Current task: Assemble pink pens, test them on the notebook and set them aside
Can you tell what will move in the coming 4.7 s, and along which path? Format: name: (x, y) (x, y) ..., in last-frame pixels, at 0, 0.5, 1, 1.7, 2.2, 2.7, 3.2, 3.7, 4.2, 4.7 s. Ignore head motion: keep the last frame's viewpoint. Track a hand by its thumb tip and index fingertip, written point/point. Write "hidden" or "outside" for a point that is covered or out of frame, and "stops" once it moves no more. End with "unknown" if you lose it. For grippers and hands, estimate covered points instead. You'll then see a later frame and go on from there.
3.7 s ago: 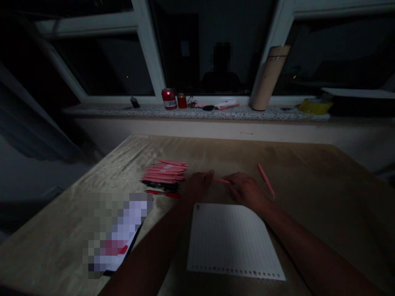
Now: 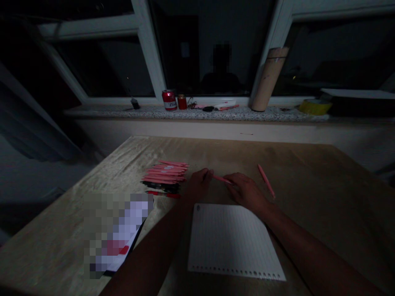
pink pen barrel: (223, 180) (220, 167) (221, 168) (221, 171) (221, 169) (221, 173) stops
short pink pen grip section: (212, 175) (214, 156) (223, 156) (222, 158) (222, 156) (221, 152) (219, 144) (214, 143) (206, 166) (206, 174)
left hand: (213, 172)/(209, 181) (217, 154)/(213, 157) (227, 155)/(224, 153) (225, 160)/(223, 158) (224, 158)/(223, 156) (225, 152)/(222, 151) (224, 142)/(220, 141) (217, 139)/(215, 138) (210, 162)/(206, 169) (205, 171)/(201, 169)
right hand: (228, 185)/(223, 182) (220, 172)/(220, 169) (219, 167)/(221, 165) (220, 171)/(221, 170) (220, 171)/(219, 170) (219, 172)/(219, 169) (219, 171)/(219, 169) (219, 172)/(219, 170) (220, 172)/(217, 166) (220, 172)/(218, 167)

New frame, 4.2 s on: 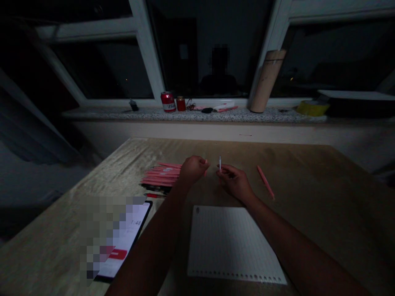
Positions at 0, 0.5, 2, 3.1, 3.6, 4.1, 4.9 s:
short pink pen grip section: (206, 168) (206, 176) (207, 178) (207, 178) (207, 178) (207, 178) hidden
white pen refill: (220, 164) (220, 165) (219, 164) (219, 163) (218, 161) (209, 155) (218, 163)
left hand: (210, 163)/(206, 171) (204, 172)/(201, 171) (215, 151)/(216, 150) (210, 168)/(211, 166) (220, 162)/(220, 164) (209, 151)/(208, 149) (214, 169)/(217, 168)

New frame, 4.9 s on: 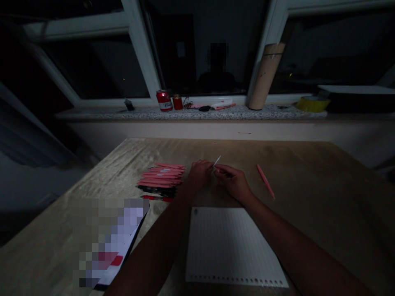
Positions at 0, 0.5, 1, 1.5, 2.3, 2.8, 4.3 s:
white pen refill: (216, 163) (215, 167) (215, 170) (214, 174) stops
right hand: (218, 174)/(214, 167) (217, 174)/(214, 169) (217, 174)/(214, 168) (217, 174)/(215, 168) (218, 176)/(217, 174) (224, 179)/(222, 179) (229, 179)/(224, 179)

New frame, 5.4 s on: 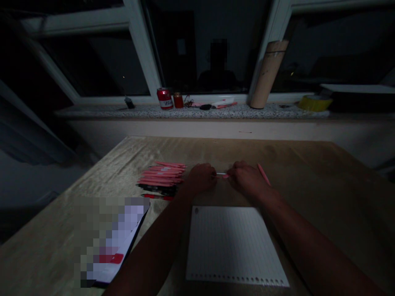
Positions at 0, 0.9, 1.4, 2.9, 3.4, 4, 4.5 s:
left hand: (215, 178)/(214, 177) (216, 179)/(214, 177) (211, 169)/(213, 168) (200, 159)/(203, 162) (204, 161)/(205, 163) (216, 176)/(214, 174) (215, 184)/(216, 181)

